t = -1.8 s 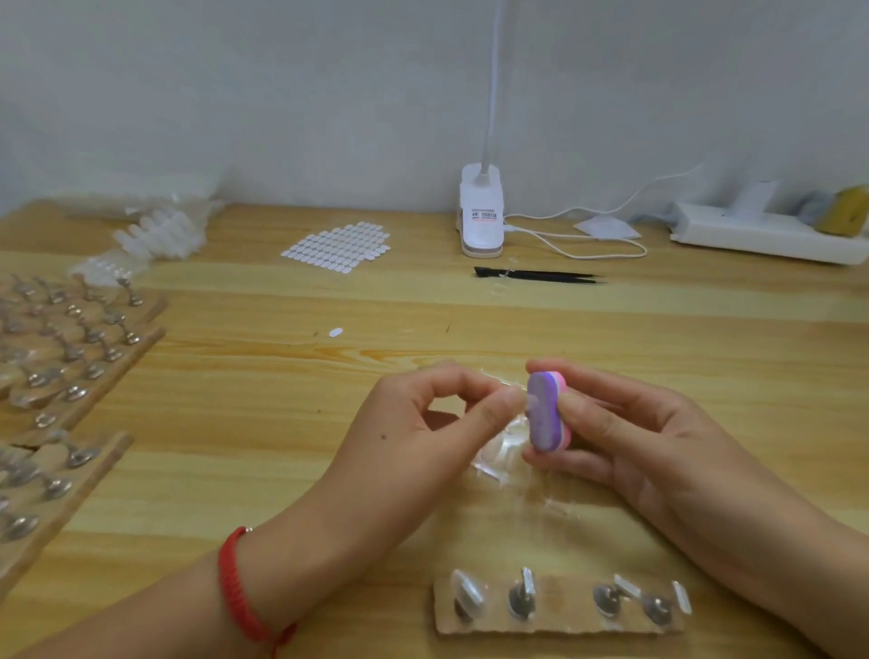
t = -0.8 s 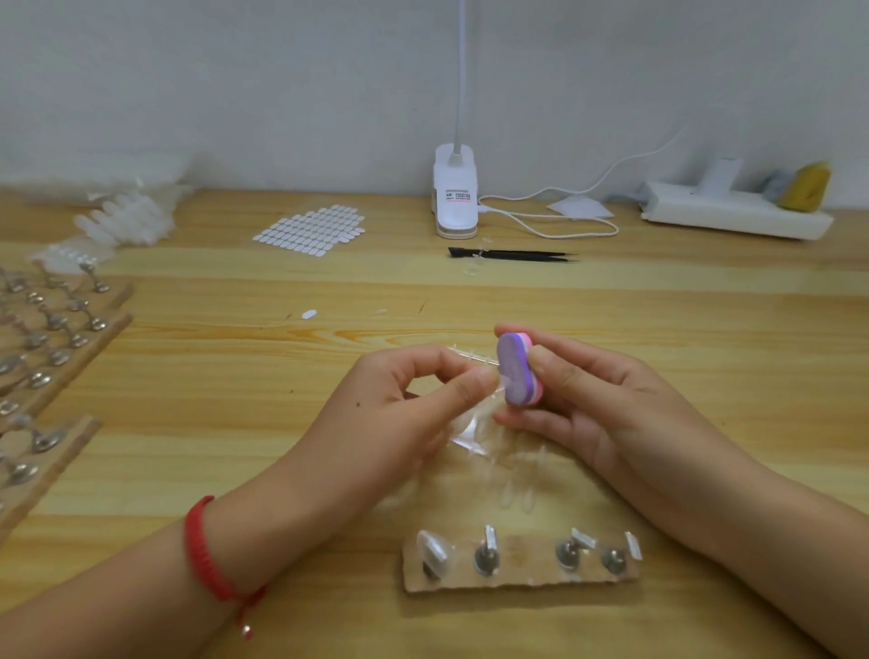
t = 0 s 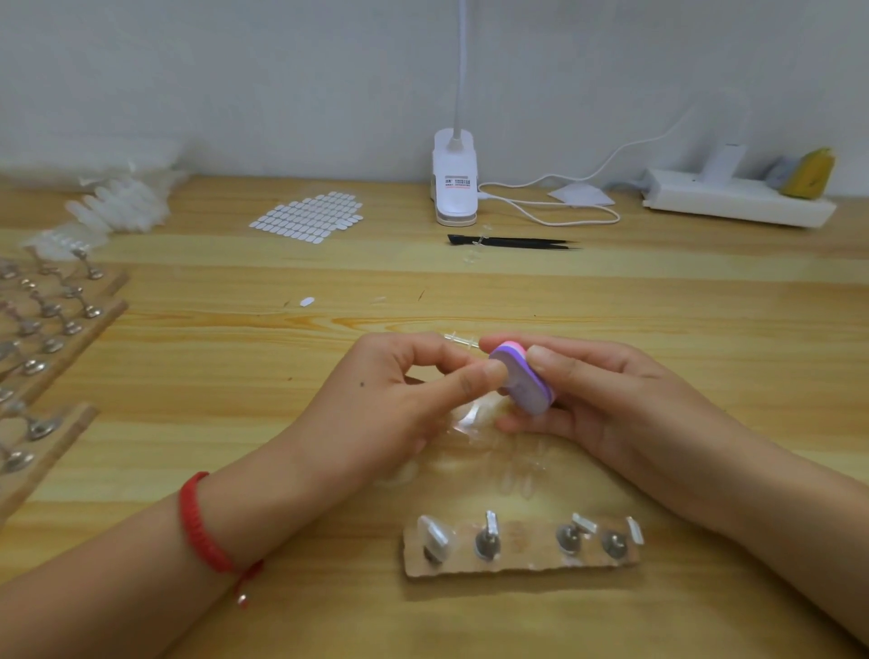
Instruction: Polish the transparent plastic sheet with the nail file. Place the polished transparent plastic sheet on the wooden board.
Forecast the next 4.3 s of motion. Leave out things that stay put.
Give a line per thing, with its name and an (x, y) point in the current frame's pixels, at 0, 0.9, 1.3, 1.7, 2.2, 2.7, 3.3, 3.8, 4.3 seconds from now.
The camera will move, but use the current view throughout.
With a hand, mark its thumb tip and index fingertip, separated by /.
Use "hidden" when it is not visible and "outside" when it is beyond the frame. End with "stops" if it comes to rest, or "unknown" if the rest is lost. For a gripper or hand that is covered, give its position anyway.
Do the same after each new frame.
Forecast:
purple and pink nail buffer: (523, 378) (516, 337) (514, 348) (515, 377) (512, 387) (513, 383) (592, 367) (597, 366) (579, 394)
clear plastic nail tip: (508, 372) (487, 345) (488, 355) (500, 374) (497, 376) (498, 382) (495, 343) (507, 353) (497, 410)
left hand: (515, 367)/(512, 393) (489, 337)/(487, 357) (486, 341)/(484, 360) (506, 363)/(495, 394) (505, 372)/(484, 405) (525, 393)/(490, 412) (503, 344)/(501, 358) (525, 371)/(512, 377) (528, 448)/(517, 407)
right hand: (527, 356)/(476, 342) (548, 331)/(509, 318) (543, 346)/(502, 326) (522, 358)/(491, 333) (518, 367)/(489, 343) (513, 368)/(482, 344) (560, 336)/(551, 355) (516, 368)/(501, 377) (501, 410)/(498, 434)

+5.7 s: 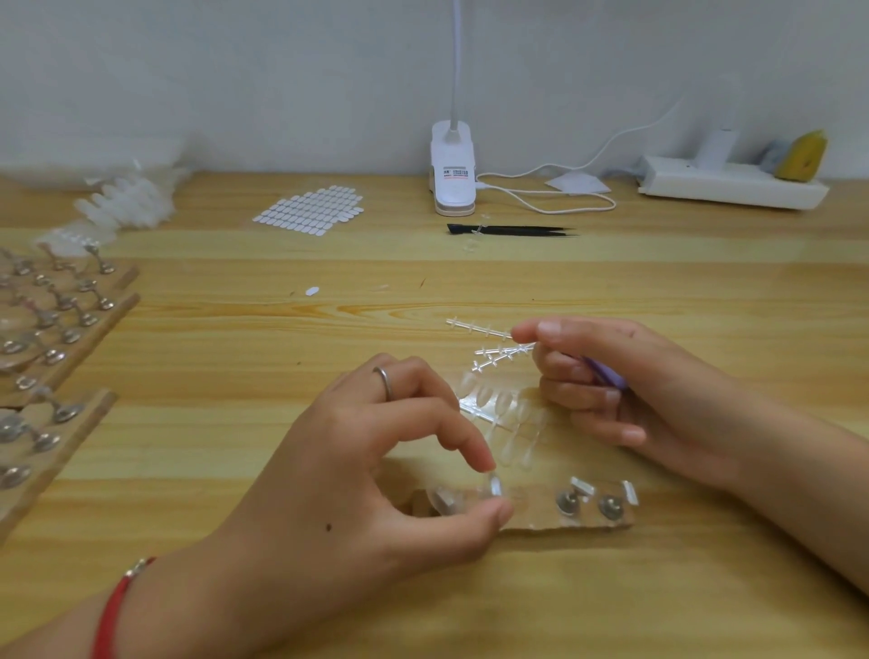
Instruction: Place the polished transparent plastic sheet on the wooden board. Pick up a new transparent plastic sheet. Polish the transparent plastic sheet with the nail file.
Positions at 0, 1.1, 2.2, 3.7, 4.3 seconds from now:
purple and pink nail buffer: (606, 372) (576, 385) (601, 336) (507, 360) (506, 356)
clear plastic nail tip: hidden hidden (502, 346) (481, 338) (483, 341)
strip of clear nail tips: (500, 423) (499, 424) (523, 328) (464, 411) (464, 411)
left hand: (519, 522)/(493, 479) (521, 504)/(505, 432) (516, 348)/(498, 351) (482, 338)/(477, 359) (484, 343)/(479, 365)
right hand: (530, 333)/(504, 332) (492, 449)/(505, 403) (520, 359)/(510, 356) (519, 347)/(476, 328) (515, 347)/(485, 329)

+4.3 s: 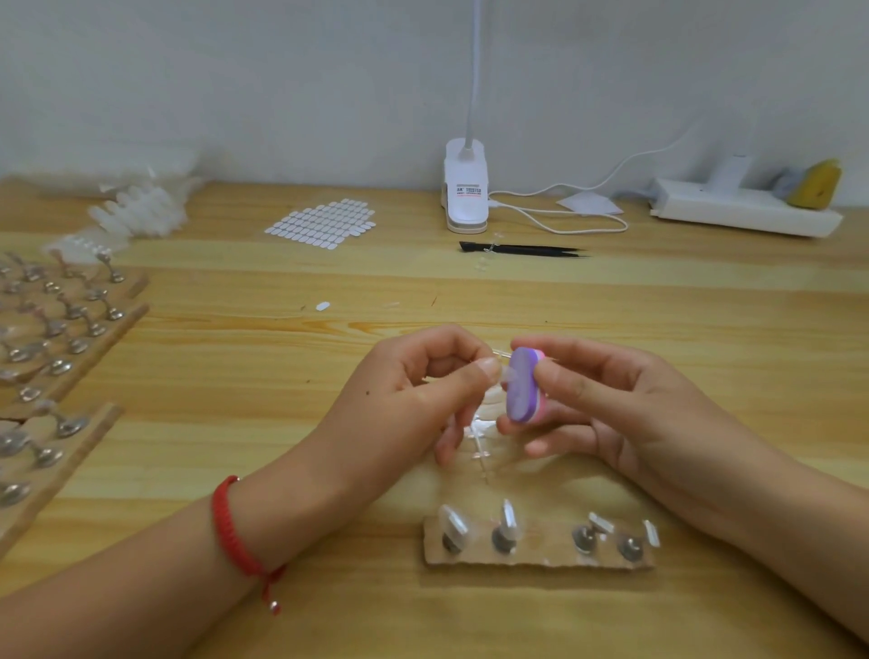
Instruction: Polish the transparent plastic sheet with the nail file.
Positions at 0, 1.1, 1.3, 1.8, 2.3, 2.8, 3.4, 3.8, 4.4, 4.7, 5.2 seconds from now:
purple and pink nail buffer: (524, 385) (522, 394) (523, 399) (529, 396) (521, 379) (513, 384) (533, 349) (510, 381) (527, 363) (548, 351) (539, 367)
clear plastic nail tip: (501, 368) (504, 378) (505, 379) (512, 396) (503, 371) (503, 366) (490, 352) (491, 350) (501, 372) (516, 390) (523, 389)
left hand: (502, 370)/(496, 393) (503, 376)/(498, 398) (506, 382)/(496, 401) (513, 394)/(509, 414) (497, 367)/(493, 388) (499, 358)/(494, 382) (481, 342)/(482, 371) (506, 351)/(489, 372) (500, 364)/(498, 391) (513, 380)/(508, 404) (523, 384)/(523, 408)
right hand: (535, 376)/(503, 355) (536, 380)/(494, 365) (539, 381)/(492, 365) (538, 373)/(489, 357) (547, 377)/(507, 357) (546, 391)/(522, 358) (565, 357)/(547, 332) (548, 385)/(533, 349) (557, 364)/(533, 340) (567, 355)/(529, 324) (549, 367)/(521, 330)

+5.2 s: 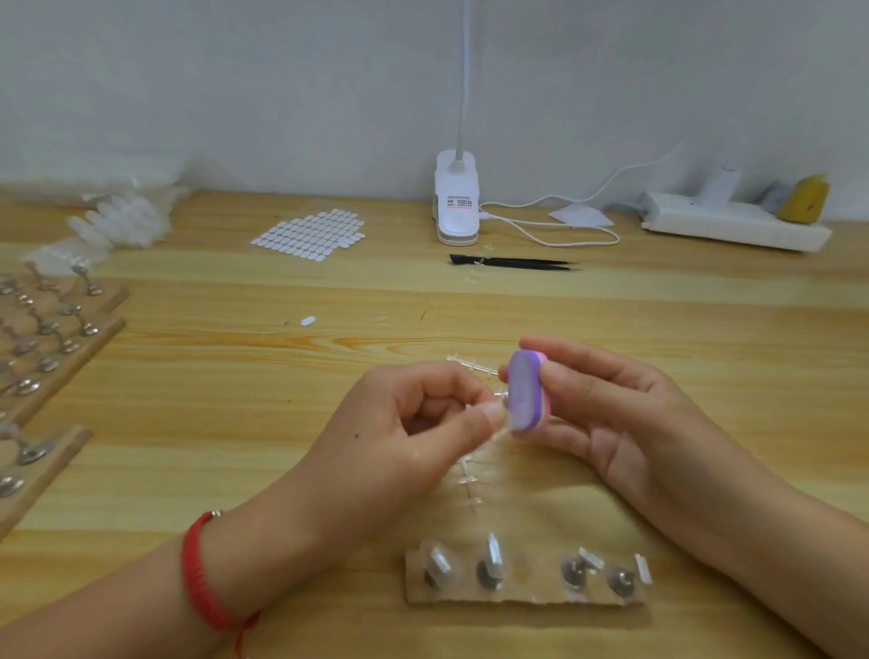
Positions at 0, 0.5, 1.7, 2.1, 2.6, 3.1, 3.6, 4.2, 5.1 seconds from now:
purple and pink nail buffer: (527, 391) (526, 405) (517, 403) (526, 409) (546, 369) (526, 387) (506, 406) (513, 398) (519, 400)
clear plastic nail tip: (509, 416) (511, 419) (515, 420) (503, 402) (520, 391) (503, 390) (500, 390) (486, 366) (499, 392)
left hand: (509, 411)/(509, 436) (510, 414)/(507, 442) (526, 421)/(510, 445) (504, 399)/(494, 418) (537, 406)/(506, 415) (496, 386)/(475, 435) (518, 408)/(473, 427) (493, 359)/(483, 377) (502, 385)/(494, 413)
right hand: (536, 392)/(508, 352) (522, 400)/(497, 362) (535, 390)/(491, 360) (540, 387)/(492, 366) (577, 360)/(533, 326) unknown

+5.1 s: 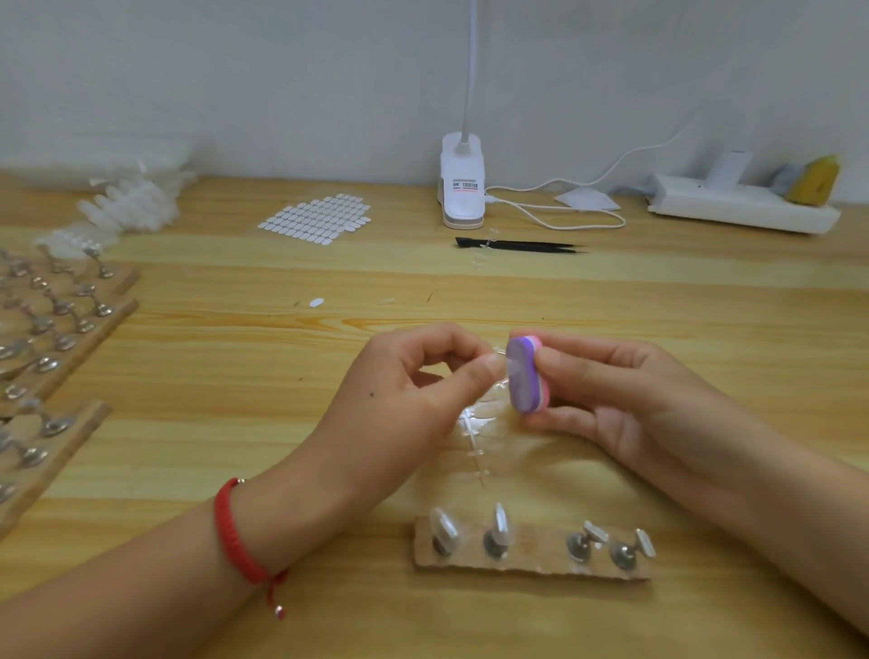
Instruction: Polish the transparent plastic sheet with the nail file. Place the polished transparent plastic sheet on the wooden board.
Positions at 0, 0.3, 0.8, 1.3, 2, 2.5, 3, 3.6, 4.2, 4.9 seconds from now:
purple and pink nail buffer: (527, 374) (531, 377) (528, 362) (526, 364) (596, 381) (595, 404) (626, 371) (655, 493) (656, 487) (713, 429)
clear plastic nail tip: (508, 365) (534, 400) (550, 403) (511, 360) (525, 351) (528, 361) (535, 390) (551, 399) (570, 450) (591, 526)
left hand: (511, 360)/(503, 385) (543, 401)/(537, 422) (564, 404)/(555, 419) (507, 353)/(505, 373) (523, 350)/(526, 369) (549, 384)/(533, 337) (576, 421)/(533, 391) (604, 432)/(555, 408) (612, 495)/(576, 452) (629, 579)/(599, 523)
right hand: (545, 361)/(499, 348) (543, 361)/(495, 350) (543, 351)/(498, 344) (553, 345)/(510, 332) (538, 355)/(533, 373) (527, 357)/(547, 399) (557, 412)/(542, 411) (585, 587)/(531, 534) (602, 625)/(547, 551) (659, 569)/(575, 458)

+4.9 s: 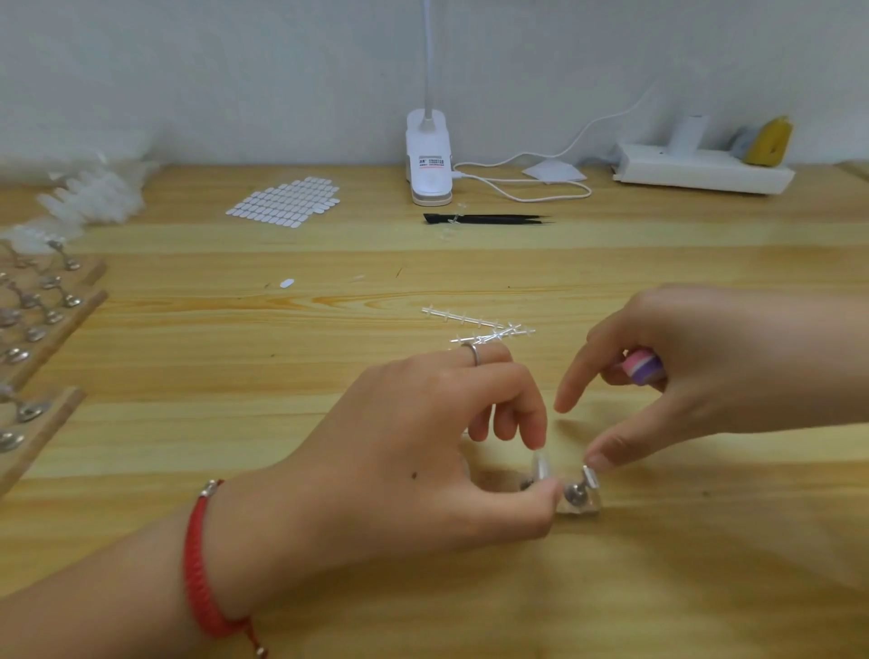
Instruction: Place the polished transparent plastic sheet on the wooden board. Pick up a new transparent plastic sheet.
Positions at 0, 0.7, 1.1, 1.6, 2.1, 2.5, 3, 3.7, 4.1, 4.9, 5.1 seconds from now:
purple and pink nail buffer: (642, 365) (641, 368) (655, 364) (654, 366) (659, 377) (650, 419) (627, 417) (648, 297) (580, 354) (584, 319) (584, 318)
strip of clear nail tips: (442, 397) (442, 397) (442, 397) (442, 397) (442, 397) (442, 397) (442, 397) (442, 397) (442, 397) (494, 299) (495, 295)
left hand: (572, 506)/(545, 460) (577, 505)/(556, 452) (505, 549)/(505, 408) (465, 484)/(483, 422) (450, 511)/(445, 418) (441, 468)/(483, 406) (431, 457)/(470, 402) (415, 365)/(394, 316) (461, 462)/(423, 389) (493, 342)/(475, 327) (479, 331)/(482, 335)
right hand: (588, 488)/(529, 408) (581, 473)/(526, 408) (592, 461)/(536, 394) (590, 463)/(534, 392) (604, 477)/(535, 400) (602, 567)/(543, 464) (581, 551)/(527, 486) (570, 362)/(530, 345) (505, 380)/(493, 375) (490, 326)/(491, 341) (496, 318)/(494, 336)

